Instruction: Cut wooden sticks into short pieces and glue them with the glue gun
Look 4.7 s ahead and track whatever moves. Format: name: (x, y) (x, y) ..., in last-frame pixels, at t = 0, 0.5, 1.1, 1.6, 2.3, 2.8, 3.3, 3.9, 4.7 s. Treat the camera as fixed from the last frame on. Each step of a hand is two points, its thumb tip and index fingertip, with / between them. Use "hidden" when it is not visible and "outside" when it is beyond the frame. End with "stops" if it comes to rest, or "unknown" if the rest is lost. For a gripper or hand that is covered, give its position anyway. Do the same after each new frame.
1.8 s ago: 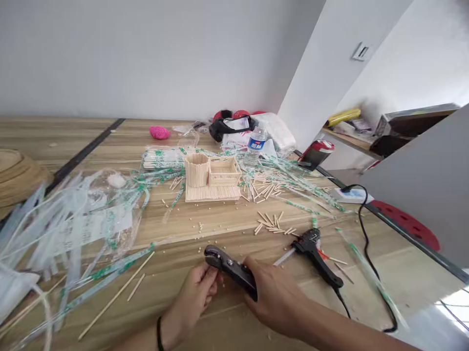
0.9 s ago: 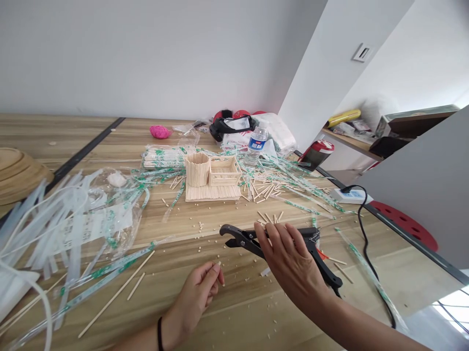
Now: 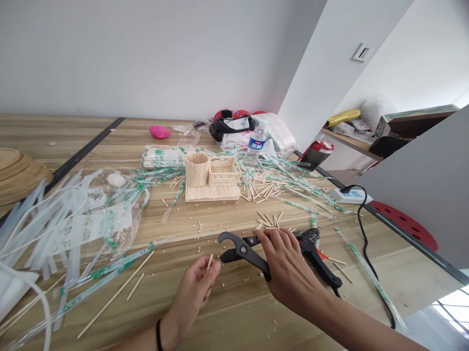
black cutting pliers: (248, 253) (240, 270) (238, 271) (258, 256) (242, 281) (239, 285) (237, 286) (235, 280) (231, 275)
thin wooden stick: (210, 262) (203, 261) (201, 261) (197, 253) (213, 259) hidden hidden hidden hidden
left hand: (224, 258)/(214, 274) (223, 259)/(224, 264) (222, 260)/(221, 269) (215, 255)/(217, 254) (218, 260)/(222, 282) (221, 267)/(229, 290) (222, 267)/(224, 293) (219, 266)/(221, 293) (217, 264)/(217, 290)
right hand: (277, 264)/(254, 233) (267, 284)/(244, 243) (264, 286)/(241, 243) (284, 272)/(265, 234) (264, 313)/(250, 304) (263, 321)/(247, 311) (260, 321)/(243, 311) (254, 307)/(234, 297) (244, 289)/(240, 292)

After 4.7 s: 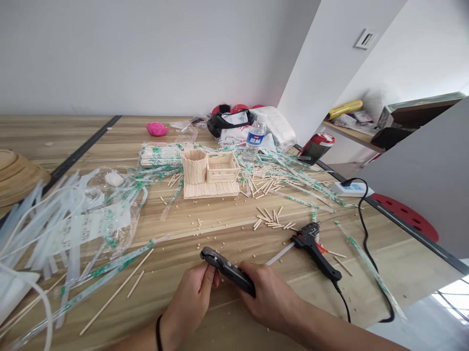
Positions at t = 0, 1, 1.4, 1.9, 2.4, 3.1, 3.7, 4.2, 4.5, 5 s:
black cutting pliers: (230, 271) (242, 241) (245, 239) (245, 238) (243, 247) (232, 266) (241, 259) (233, 273) (231, 273) (229, 272)
thin wooden stick: hidden (213, 256) (213, 256) (205, 257) (197, 258) (194, 266) (205, 248) (208, 256) hidden hidden
left hand: (216, 260)/(216, 286) (216, 255)/(214, 279) (216, 255)/(214, 279) (217, 256)/(214, 279) (217, 251)/(210, 264) (220, 254)/(216, 263) (207, 250)/(216, 257) (216, 259)/(221, 275) (215, 257)/(219, 277) (213, 259)/(215, 280)
right hand: (243, 284)/(239, 287) (268, 244)/(254, 236) (267, 241)/(249, 225) (265, 241)/(245, 223) (271, 257)/(244, 228) (263, 271)/(236, 239) (263, 283)/(244, 269) (259, 302)/(239, 287) (255, 301)/(232, 287) (254, 299)/(239, 293)

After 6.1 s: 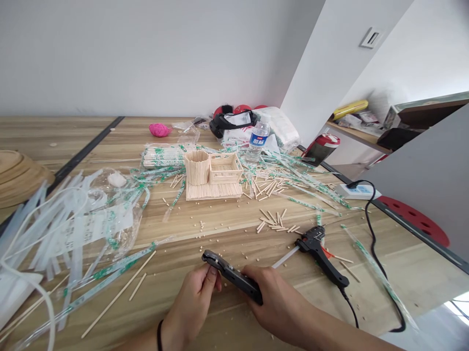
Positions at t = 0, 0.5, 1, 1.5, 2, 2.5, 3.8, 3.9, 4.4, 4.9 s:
black cutting pliers: (233, 276) (232, 277) (231, 275) (231, 274) (233, 275) (230, 272) (243, 282) (244, 283) (257, 263) (257, 265)
thin wooden stick: hidden hidden hidden hidden hidden hidden (200, 281) (199, 280) (195, 250) (194, 246)
left hand: (218, 261)/(219, 287) (220, 261)/(220, 287) (221, 260)/(220, 286) (223, 260)/(220, 285) (224, 262)/(222, 288) (225, 258)/(221, 284) (215, 261)/(221, 255) (217, 262)/(220, 260) (219, 249)/(219, 247) (215, 246)/(214, 247)
right hand: (254, 296)/(247, 297) (239, 288)/(243, 299) (238, 286)/(241, 297) (238, 287)/(243, 298) (242, 299)/(246, 298) (239, 285)/(242, 294) (256, 324)/(249, 317) (257, 323)/(248, 317) (259, 291)/(255, 288) (262, 296)/(257, 294)

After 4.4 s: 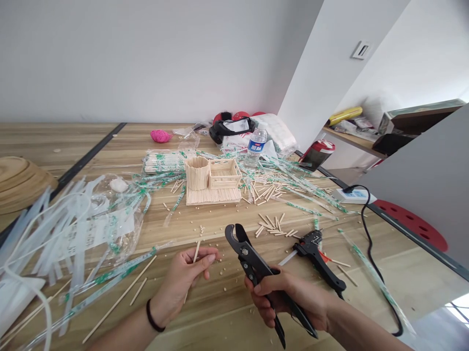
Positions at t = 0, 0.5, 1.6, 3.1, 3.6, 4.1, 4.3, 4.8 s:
black cutting pliers: (255, 267) (255, 268) (243, 282) (227, 250) (222, 261) stops
thin wooden stick: (196, 254) (194, 251) (185, 246) (203, 244) (205, 255) (206, 256) (208, 256) hidden
left hand: (219, 254)/(219, 252) (215, 250)/(214, 252) (206, 244)/(208, 247) (200, 246)/(208, 240) (204, 259)/(214, 259) (203, 259)/(212, 261) (203, 260)/(211, 262) (204, 257)/(212, 256)
right hand: (258, 294)/(254, 292) (260, 299)/(256, 298) (272, 276)/(251, 262) (243, 266)/(226, 242) (239, 279)/(221, 255) (239, 283)/(221, 263) (240, 284)/(223, 267) (240, 281)/(229, 274)

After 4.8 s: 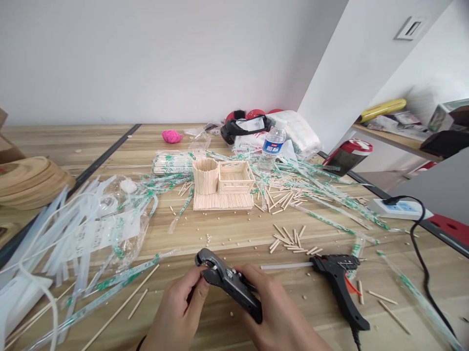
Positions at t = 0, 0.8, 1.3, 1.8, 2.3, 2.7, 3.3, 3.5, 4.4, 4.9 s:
black cutting pliers: (232, 281) (233, 279) (230, 269) (227, 265) (239, 252) (241, 257) (231, 275) stops
left hand: (208, 276)/(218, 273) (213, 271)/(220, 278) (217, 261)/(223, 266) (217, 257)/(222, 260) (216, 259)/(220, 272) (214, 266)/(221, 274) (211, 272)/(219, 270) (216, 275)/(220, 272) (220, 266)/(219, 263) (211, 271)/(220, 266)
right hand: (250, 309)/(236, 299) (253, 311)/(237, 299) (249, 291)/(243, 293) (245, 282)/(241, 291) (257, 270)/(250, 261) (259, 273)/(247, 245) (250, 301)/(234, 280) (247, 295)/(234, 274) (248, 289)/(233, 257) (249, 298)/(235, 279)

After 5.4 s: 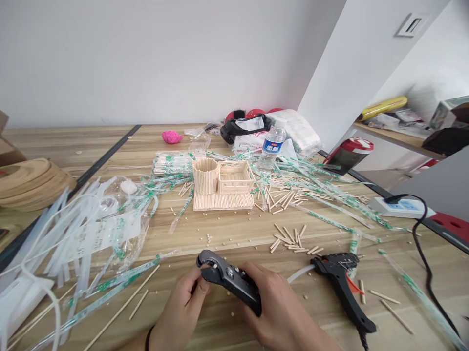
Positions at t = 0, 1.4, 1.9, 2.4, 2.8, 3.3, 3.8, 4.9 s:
black cutting pliers: (232, 277) (232, 277) (232, 276) (231, 275) (230, 271) (235, 262) (237, 262) (254, 244)
thin wooden stick: (211, 266) hidden hidden hidden hidden (206, 257) (201, 261) (191, 275)
left hand: (211, 272)/(214, 287) (214, 271)/(213, 288) (215, 270)/(222, 280) (219, 267)/(221, 281) (220, 262)/(220, 279) (219, 260)/(219, 274) (214, 257)/(213, 265) (210, 254)/(212, 258)
right hand: (251, 303)/(242, 293) (250, 305)/(242, 296) (250, 302)/(245, 298) (249, 293)/(246, 297) (249, 287)/(246, 295) (252, 279)/(247, 265) (263, 274)/(243, 241) (270, 259)/(262, 227)

